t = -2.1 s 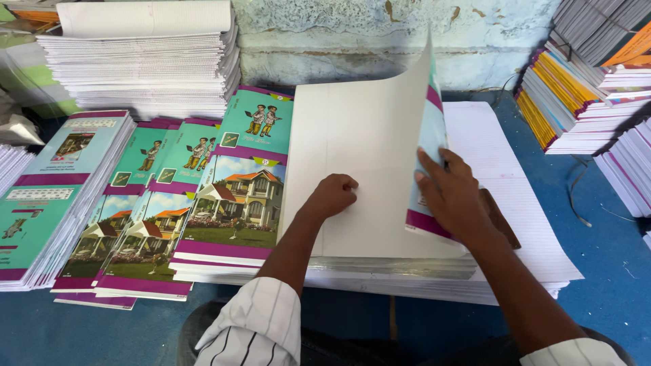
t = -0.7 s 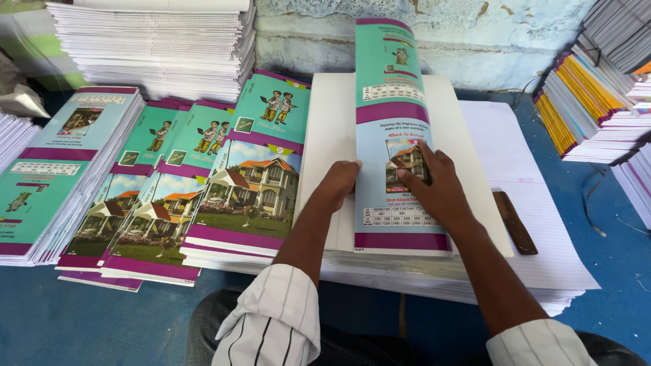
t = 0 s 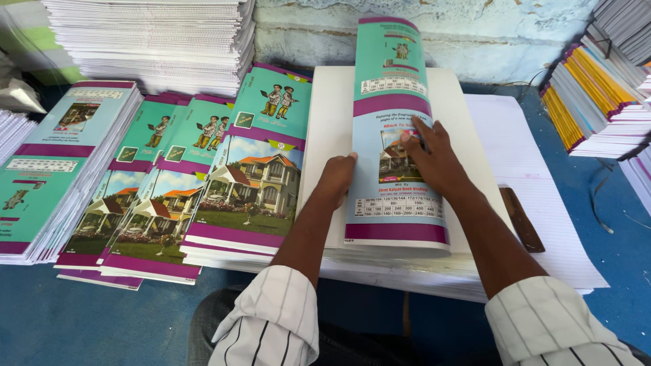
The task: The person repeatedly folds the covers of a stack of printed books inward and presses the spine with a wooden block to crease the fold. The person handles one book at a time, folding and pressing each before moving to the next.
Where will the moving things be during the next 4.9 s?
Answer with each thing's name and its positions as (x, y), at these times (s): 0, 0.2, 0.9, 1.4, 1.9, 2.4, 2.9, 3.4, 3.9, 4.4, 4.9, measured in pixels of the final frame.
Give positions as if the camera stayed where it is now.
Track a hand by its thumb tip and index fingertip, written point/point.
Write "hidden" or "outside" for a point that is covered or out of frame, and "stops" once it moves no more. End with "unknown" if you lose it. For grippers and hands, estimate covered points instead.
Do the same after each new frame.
teal and purple printed book cover: (395, 132) (395, 139) (395, 142) (393, 145) (391, 146) (391, 149) (392, 149) (392, 146) (393, 144) (394, 140) (394, 139)
left hand: (354, 154)/(358, 168) (354, 157)/(356, 164) (354, 165)/(344, 165) (352, 166)/(340, 161) (344, 164)/(339, 162) (345, 163)/(342, 161) (360, 169)/(360, 161) (369, 183)/(365, 163) (369, 182)/(369, 156) (379, 183)/(370, 160) (382, 183)/(372, 149)
right hand: (404, 139)/(417, 119) (402, 149)/(415, 127) (403, 144)/(413, 129) (399, 145)/(411, 119) (396, 149)/(407, 123) (394, 154)/(405, 128) (395, 155)/(406, 129) (394, 159)/(408, 131) (393, 161)/(405, 138) (425, 149)/(426, 143) (505, 182)/(509, 176)

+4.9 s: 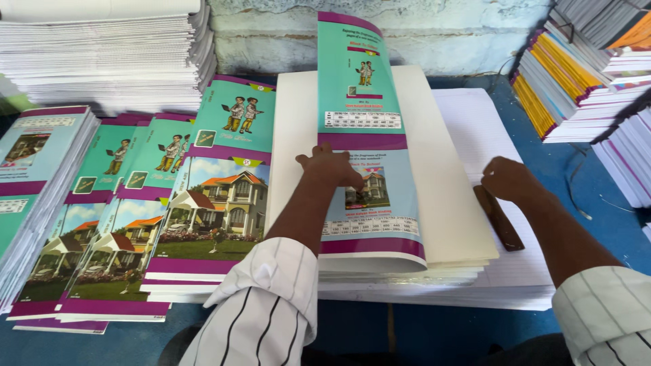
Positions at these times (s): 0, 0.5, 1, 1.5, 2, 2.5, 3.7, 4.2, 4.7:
dark brown wooden block: (498, 219) (501, 209) (437, 149) (402, 154) (392, 113) (393, 81) (391, 68) (395, 92) (397, 123)
right hand: (484, 179)/(488, 172) (492, 213)/(505, 208) (443, 157)/(430, 135) (413, 165)/(401, 145) (404, 129)/(395, 110) (400, 99)/(401, 81) (399, 87)/(400, 69) (400, 110)/(399, 93) (404, 140)/(399, 121)

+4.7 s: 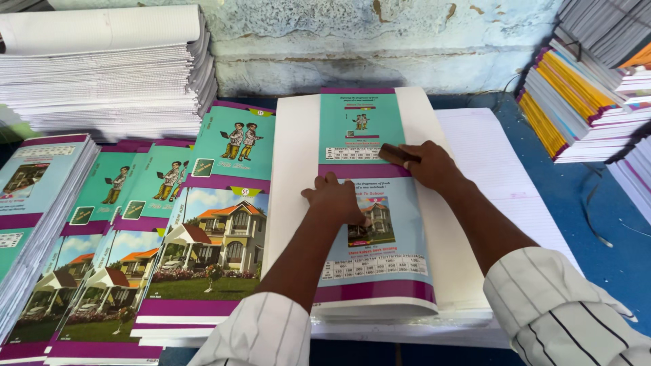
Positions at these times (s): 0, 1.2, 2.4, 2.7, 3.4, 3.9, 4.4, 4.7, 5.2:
teal and purple printed book cover: (367, 185) (365, 187) (358, 171) (360, 170) (360, 172) (364, 176) (361, 184) (364, 188) (342, 184)
dark brown wooden block: (402, 157) (413, 236) (418, 225) (426, 246) (436, 274) (504, 229) (508, 247) (502, 242) (490, 232)
left hand: (368, 228)/(346, 188) (367, 227)/(344, 180) (367, 207)/(342, 172) (369, 206)/(342, 172) (368, 205)/(345, 172) (365, 211)/(346, 177) (363, 220)/(348, 194) (429, 248)/(375, 204) (388, 227)/(370, 219)
right hand: (408, 166)/(403, 146) (424, 245)/(405, 224) (430, 234)/(412, 215) (439, 257)/(418, 236) (451, 286)/(428, 263) (510, 231)/(506, 207) (517, 239)/(527, 225) (485, 229)/(492, 216) (478, 232)/(478, 223)

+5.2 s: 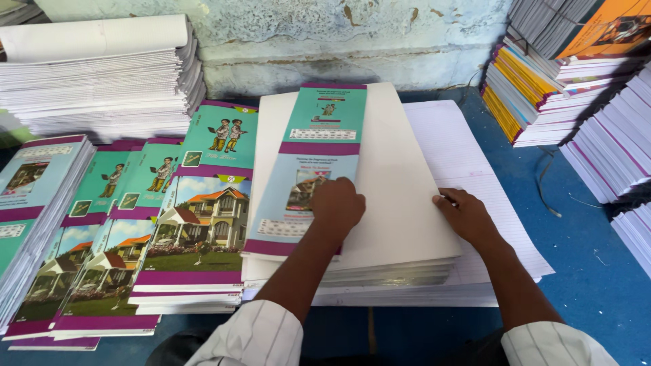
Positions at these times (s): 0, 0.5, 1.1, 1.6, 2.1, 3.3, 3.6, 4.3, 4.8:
teal and purple printed book cover: (316, 163) (276, 150) (218, 162) (212, 178) stops
teal and purple printed book cover: (371, 171) (371, 171) (371, 171) (371, 171) (371, 171) (335, 174) (339, 175) (358, 175) (377, 175)
left hand: (358, 199)/(343, 194) (295, 168)/(289, 165) (188, 170)/(185, 156) (172, 202)/(164, 188) (258, 202)/(244, 193) (260, 196)/(249, 196) (270, 204)/(256, 192) (288, 212)/(268, 195) (306, 211)/(284, 195)
right hand: (434, 199)/(437, 193) (434, 198)/(436, 195) (434, 199)/(436, 197) (432, 200)/(436, 198) (414, 213)/(442, 194) (433, 197)/(438, 188) (434, 207)/(440, 187) (461, 201)/(466, 186) (489, 177)/(483, 179)

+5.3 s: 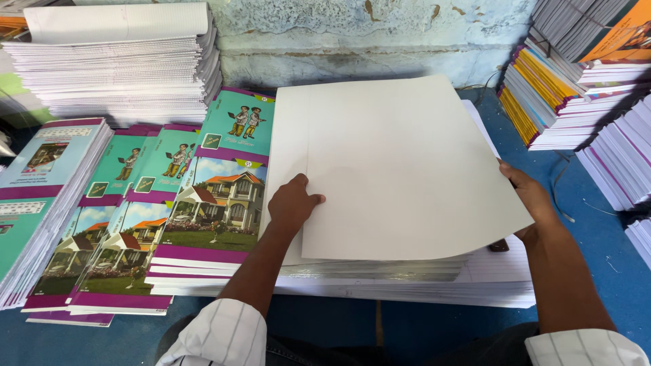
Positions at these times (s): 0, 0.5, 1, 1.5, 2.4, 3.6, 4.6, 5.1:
teal and purple printed book cover: (400, 164) (392, 166) (394, 161) (375, 142) (363, 144) (355, 150) (357, 156) (356, 157)
left hand: (323, 200)/(304, 186) (323, 198)/(311, 182) (334, 194)/(338, 182) (336, 154)/(339, 177) (330, 164)/(332, 172) (320, 166)/(319, 176) (314, 175)/(307, 172) (313, 173)/(306, 171)
right hand: (504, 165)/(489, 161) (461, 150)/(460, 138) (417, 159)/(411, 133) (356, 190)/(355, 158) (364, 175)/(373, 149) (361, 141)/(372, 120) (358, 151)/(368, 128) (358, 153)/(368, 130)

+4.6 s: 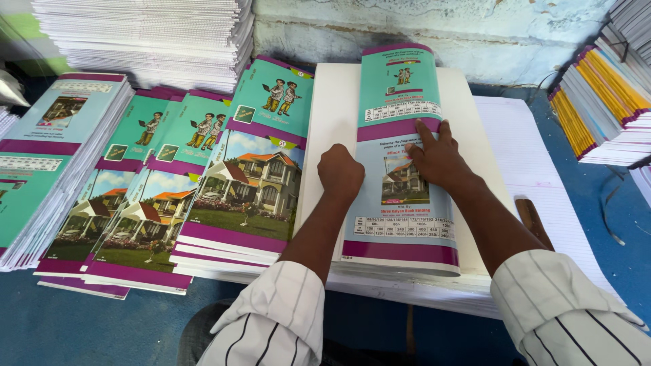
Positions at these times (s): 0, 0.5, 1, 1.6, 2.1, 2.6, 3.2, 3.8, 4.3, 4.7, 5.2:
left hand: (354, 168)/(347, 163) (352, 165)/(346, 162) (355, 167)/(346, 163) (353, 164)/(348, 162) (368, 170)/(366, 160) (374, 179)/(372, 150) (373, 173)/(375, 159) (388, 184)/(375, 162) (388, 185)/(374, 163) (386, 185)/(373, 162) (386, 185)/(376, 150)
right hand: (407, 147)/(419, 122) (406, 149)/(418, 125) (406, 149)/(419, 125) (405, 152)/(418, 127) (403, 154)/(416, 129) (403, 154)/(425, 122) (401, 162)/(422, 134) (421, 146)/(432, 133) (510, 181)/(514, 170) (526, 219)/(544, 208) (526, 215)/(534, 207)

